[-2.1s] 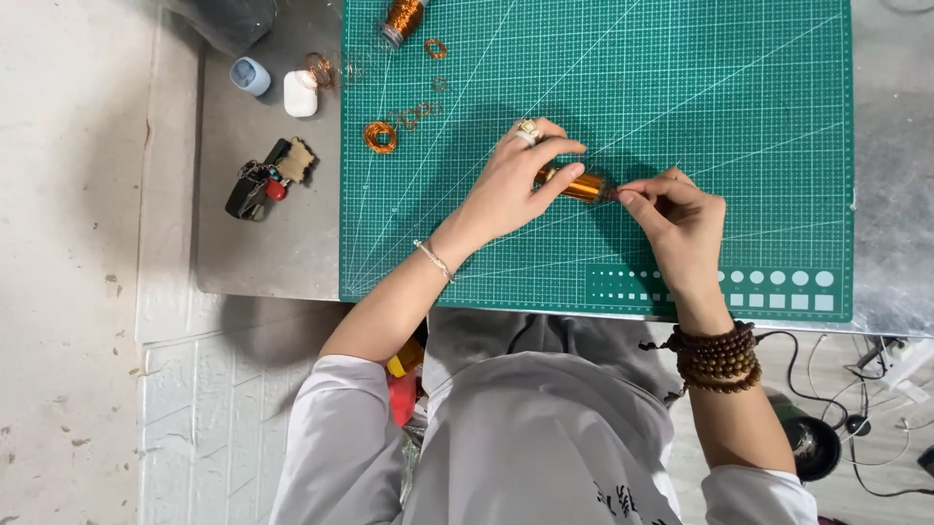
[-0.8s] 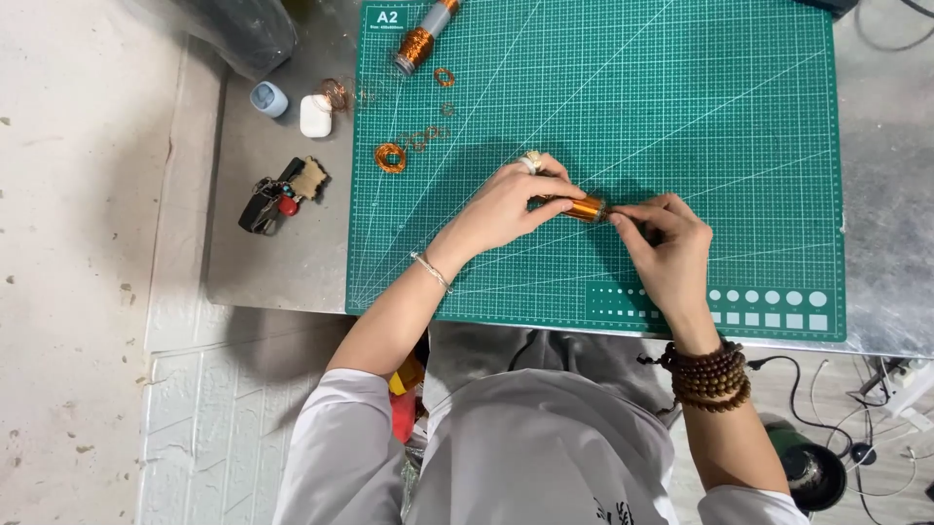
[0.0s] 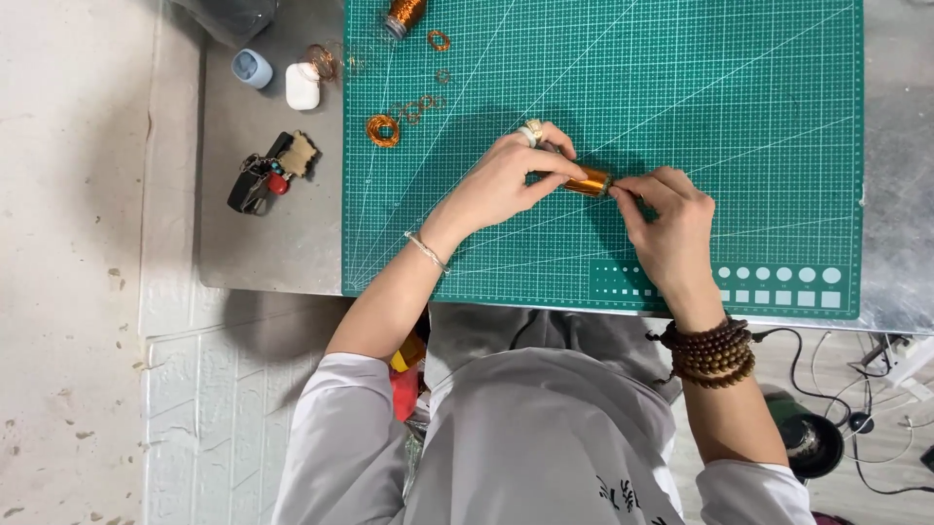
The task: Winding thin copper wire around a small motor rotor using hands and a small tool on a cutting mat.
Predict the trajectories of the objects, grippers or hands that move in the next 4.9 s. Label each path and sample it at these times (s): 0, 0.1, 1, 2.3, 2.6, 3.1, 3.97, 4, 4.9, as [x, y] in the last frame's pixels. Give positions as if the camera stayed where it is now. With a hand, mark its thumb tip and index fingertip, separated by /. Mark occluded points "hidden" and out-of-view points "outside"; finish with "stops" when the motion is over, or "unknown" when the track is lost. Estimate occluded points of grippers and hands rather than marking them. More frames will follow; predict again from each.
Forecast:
copper-wound motor rotor: [585, 181] [585, 181] [584, 180] [584, 176] [583, 171] [587, 165] [595, 155] [594, 155] [587, 152]
left hand: [564, 178]/[580, 180] [565, 179]/[578, 180] [565, 179]/[568, 170] [445, 104]/[445, 119] [509, 74]/[521, 77] [632, 139]/[640, 131] [595, 183]/[589, 150] [593, 182]/[588, 149] [585, 175]/[591, 135]
right hand: [619, 186]/[620, 186] [615, 188]/[622, 186] [635, 189]/[637, 191] [625, 188]/[619, 173] [604, 207]/[623, 203] [618, 161]/[631, 166] [630, 156]/[627, 164] [629, 156]/[631, 172] [618, 149]/[635, 180]

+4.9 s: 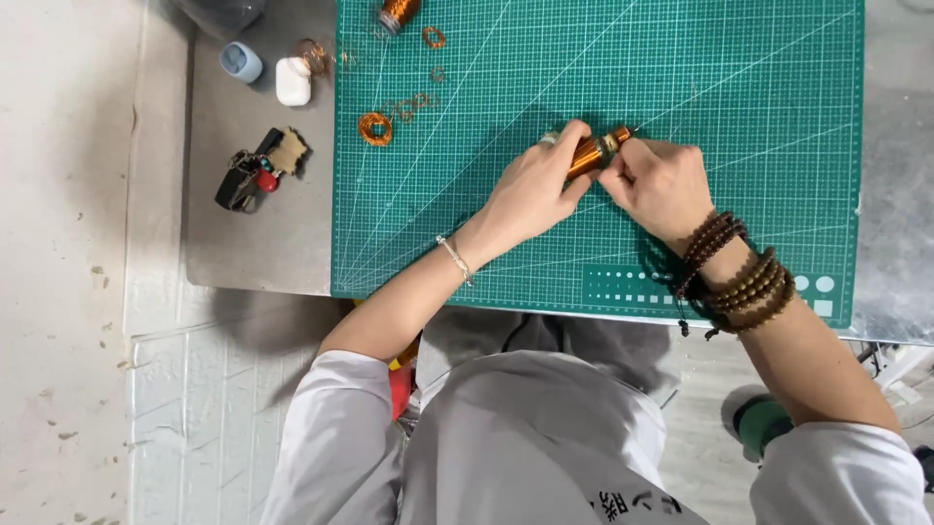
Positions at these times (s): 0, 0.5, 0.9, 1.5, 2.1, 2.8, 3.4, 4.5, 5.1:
left hand: [584, 179]/[591, 138] [593, 180]/[591, 145] [584, 162]/[601, 134] [572, 166]/[560, 171] [578, 166]/[584, 178] [593, 169]/[584, 173] [604, 172]/[580, 150] stops
right hand: [618, 153]/[635, 185] [626, 149]/[643, 183] [627, 150]/[644, 184] [632, 154]/[655, 183] [632, 158]/[656, 190] [632, 152]/[654, 185] [633, 152]/[656, 185] [645, 143]/[658, 175] [691, 140]/[713, 181]

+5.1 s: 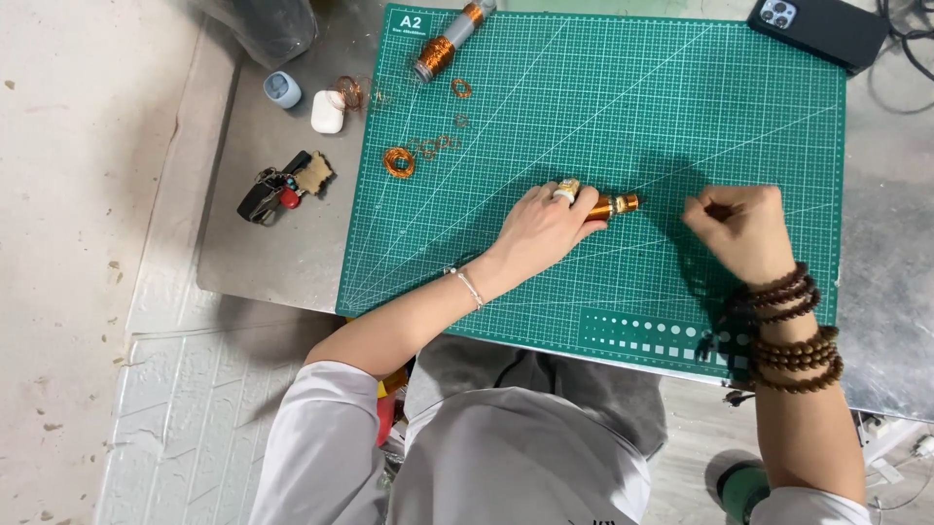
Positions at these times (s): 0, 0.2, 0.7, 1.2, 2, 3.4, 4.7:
left hand: [604, 225]/[585, 203] [601, 224]/[582, 203] [599, 224]/[581, 202] [600, 224]/[583, 203] [592, 226]/[578, 204] [597, 221]/[578, 201] [587, 207]/[585, 197]
right hand: [687, 201]/[706, 239] [687, 189]/[699, 215] [742, 163]/[753, 190] [851, 138]/[840, 160] [615, 215]/[622, 214] [784, 172]/[788, 186] [635, 210]/[630, 229]

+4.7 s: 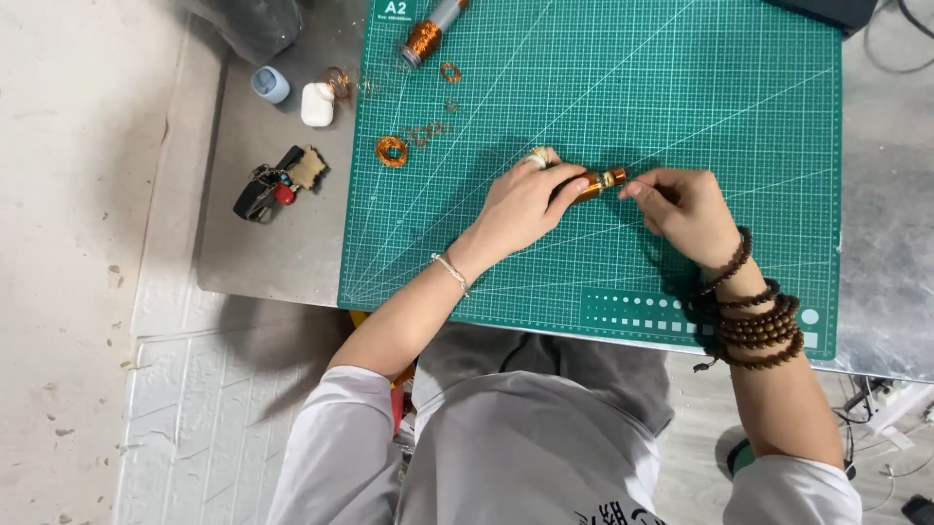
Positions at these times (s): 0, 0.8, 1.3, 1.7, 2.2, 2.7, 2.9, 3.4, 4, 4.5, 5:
copper-wound motor rotor: [588, 185] [584, 186] [569, 146] [557, 148] [529, 135] [530, 133] [526, 131] [513, 125] [528, 130] [531, 127] [537, 130]
left hand: [584, 186]/[581, 177] [600, 201]/[584, 173] [580, 156]/[578, 128] [568, 152]/[572, 124] [529, 128]/[549, 102] [522, 123]/[544, 98] [514, 120]/[537, 94] [501, 121]/[523, 89] [525, 126]/[539, 88] [525, 121]/[536, 92] [528, 123]/[537, 95]
right hand: [632, 187]/[628, 206] [632, 182]/[620, 194] [602, 191]/[588, 204] [564, 207]/[556, 224] [550, 221]/[546, 244] [559, 239]/[558, 263] [571, 255]/[573, 281] [603, 268]/[608, 300] [581, 221]/[590, 186] [569, 165]/[569, 166] [586, 162]/[589, 191]

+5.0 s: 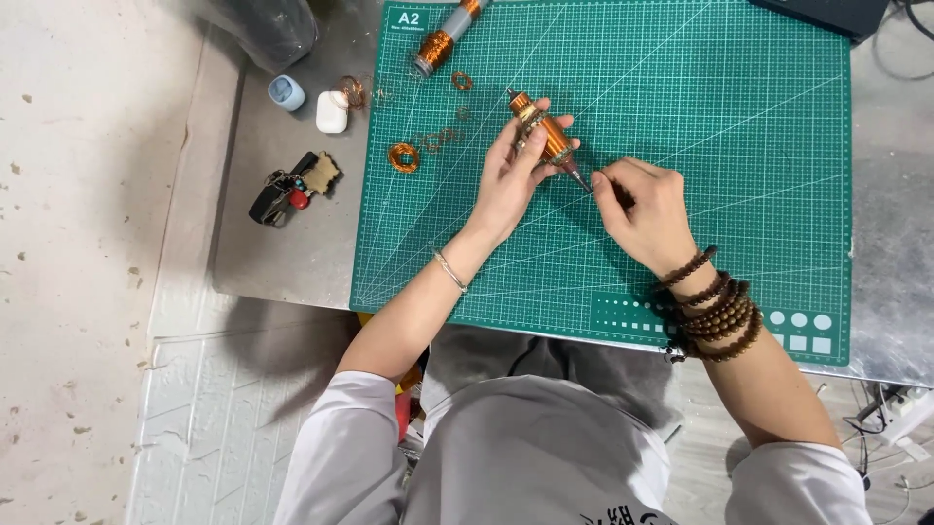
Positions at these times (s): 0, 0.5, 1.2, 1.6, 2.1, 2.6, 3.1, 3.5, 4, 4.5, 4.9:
copper-wound motor rotor: [549, 137] [548, 135] [546, 139] [547, 137] [535, 128] [525, 123] [517, 117] [548, 133] [557, 139] [571, 149] [570, 152]
left hand: [540, 130]/[549, 103] [543, 136]/[547, 104] [530, 132]/[548, 104] [551, 141]/[551, 102] [541, 134]/[535, 95] [530, 128]/[521, 90] [523, 126]/[512, 88] [555, 145]/[547, 104] [564, 151]/[557, 110] [581, 162]/[572, 120] [574, 157]/[567, 126]
right hand: [597, 169]/[601, 196] [604, 170]/[608, 204] [603, 178]/[608, 209] [602, 180]/[607, 210] [622, 168]/[616, 196] [664, 146]/[657, 179] [674, 140]/[653, 160] [641, 139]/[620, 125] [630, 143]/[630, 113] [649, 129]/[632, 118] [652, 136]/[621, 124]

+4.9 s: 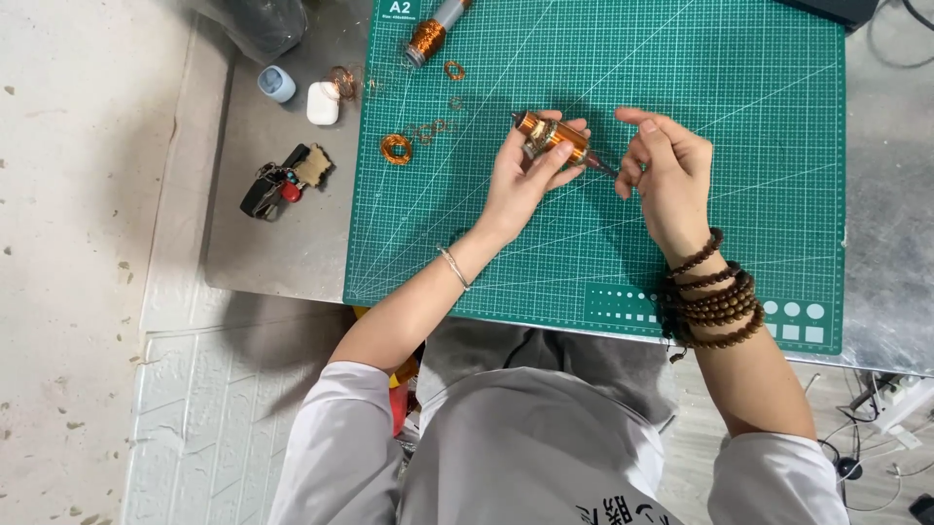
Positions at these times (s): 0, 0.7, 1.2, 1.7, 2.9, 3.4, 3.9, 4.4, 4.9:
copper-wound motor rotor: [563, 141] [568, 145] [571, 169] [578, 170] stops
left hand: [568, 147]/[560, 115] [568, 151]/[559, 128] [572, 177]/[577, 154] [573, 180]/[581, 157] [572, 139]/[575, 138] [532, 114]/[534, 108] [567, 168]/[567, 141] [564, 171]/[569, 162] [566, 173]/[568, 164]
right hand: [646, 124]/[615, 113] [673, 109]/[648, 99] [666, 110]/[668, 98] [653, 111]/[652, 117] [598, 139]/[596, 136] [608, 139]/[606, 145] [631, 131]/[626, 129] [651, 122]/[642, 125] [650, 128]/[642, 132]

